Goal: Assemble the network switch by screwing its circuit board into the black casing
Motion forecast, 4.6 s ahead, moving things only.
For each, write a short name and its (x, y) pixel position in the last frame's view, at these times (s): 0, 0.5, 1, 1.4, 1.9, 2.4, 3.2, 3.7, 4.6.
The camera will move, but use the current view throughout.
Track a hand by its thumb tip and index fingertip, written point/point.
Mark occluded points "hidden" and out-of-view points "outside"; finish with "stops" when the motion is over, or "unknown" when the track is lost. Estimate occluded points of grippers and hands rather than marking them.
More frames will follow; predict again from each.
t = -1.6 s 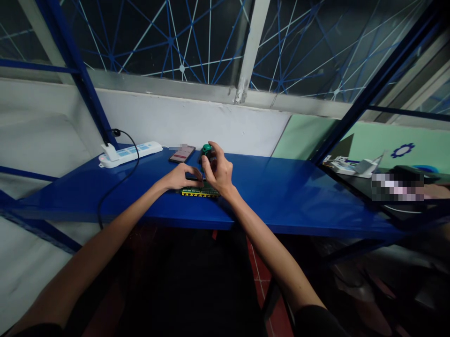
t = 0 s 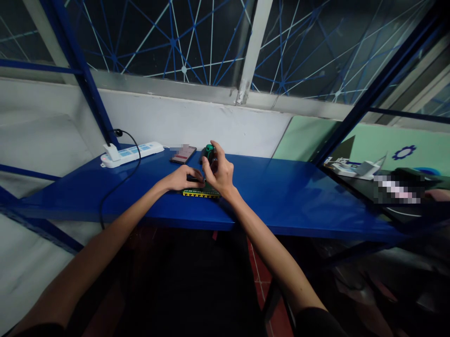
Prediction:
green and black screwdriver: (209, 155) (221, 149) (226, 148) (220, 149) (216, 154) stops
left hand: (204, 188)/(205, 185) (204, 198)/(207, 172) (204, 197)/(205, 179) (192, 165)/(195, 163) (187, 172)/(195, 171) (186, 173)/(195, 173) (191, 173)/(190, 170) stops
right hand: (205, 159)/(211, 141) (220, 149)/(232, 136) (224, 147)/(234, 135) (218, 150)/(227, 139) (211, 156)/(216, 149) (209, 156)/(215, 151) (212, 151)/(220, 146) stops

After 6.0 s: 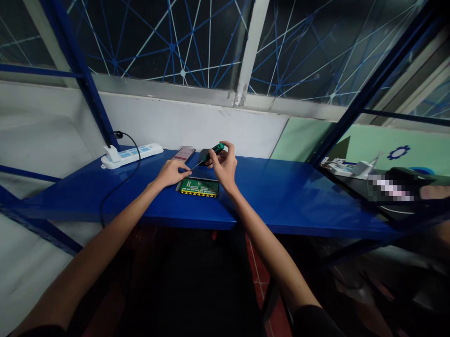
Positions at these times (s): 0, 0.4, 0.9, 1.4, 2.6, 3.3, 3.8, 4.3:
green and black screwdriver: (214, 152) (201, 140) (196, 144) (193, 146) (191, 148) (195, 148) stops
left hand: (191, 172)/(192, 172) (193, 171)/(194, 172) (192, 177)/(192, 177) (192, 178)/(192, 179) (187, 193)/(195, 178) (193, 190)/(199, 180) (195, 176)/(194, 176) (194, 176)/(194, 175)
right hand: (211, 150)/(218, 142) (198, 141)/(203, 130) (191, 146)/(194, 134) (189, 148)/(192, 136) (188, 147)/(187, 137) (191, 147)/(191, 136) (190, 151)/(191, 137) (188, 153)/(195, 133)

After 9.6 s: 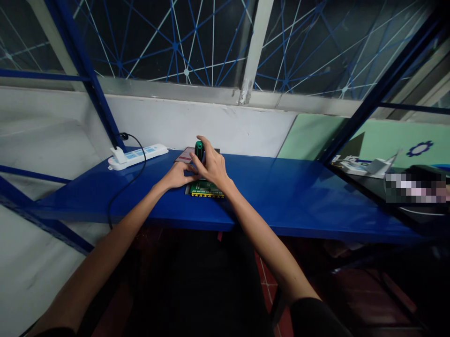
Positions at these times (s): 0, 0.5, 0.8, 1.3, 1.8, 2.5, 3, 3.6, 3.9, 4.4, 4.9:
green and black screwdriver: (199, 152) (200, 150) (199, 150) (198, 149) (199, 150) (198, 150) (198, 150) (199, 151) (201, 150) (201, 152) (213, 145)
left hand: (199, 177)/(199, 176) (199, 176)/(198, 176) (199, 177)/(199, 176) (199, 176)/(198, 177) (200, 176)/(199, 176) (199, 177)/(199, 177) (199, 176)/(198, 177) (200, 177)/(199, 177) (201, 177)/(200, 177) (200, 178)/(200, 177) (191, 168)/(198, 165)
right hand: (194, 155)/(198, 134) (197, 153)/(200, 134) (197, 153)/(197, 135) (197, 153)/(197, 134) (198, 153)/(197, 133) (199, 151)/(199, 134) (196, 154)/(198, 134) (194, 154)/(198, 137) (199, 150)/(199, 136) (195, 152)/(196, 138) (209, 146)/(214, 131)

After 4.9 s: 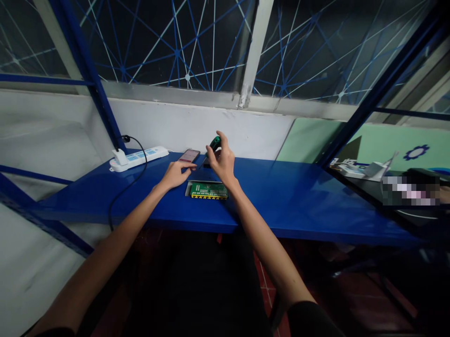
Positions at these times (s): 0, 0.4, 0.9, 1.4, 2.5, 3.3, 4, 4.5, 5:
green and black screwdriver: (213, 148) (205, 154) (204, 155) (210, 151) (212, 149) (214, 148) (233, 151) stops
left hand: (190, 170)/(198, 167) (187, 177)/(195, 170) (188, 176)/(197, 172) (192, 175)/(194, 171) (191, 172)/(192, 170) (195, 173)/(194, 170) (202, 185)/(204, 181) stops
right hand: (209, 148)/(214, 134) (202, 155)/(205, 143) (201, 156)/(204, 144) (205, 151)/(209, 140) (207, 147)/(213, 136) (209, 145)/(218, 134) (228, 150)/(232, 138) (225, 153)/(228, 139) (225, 153)/(228, 139)

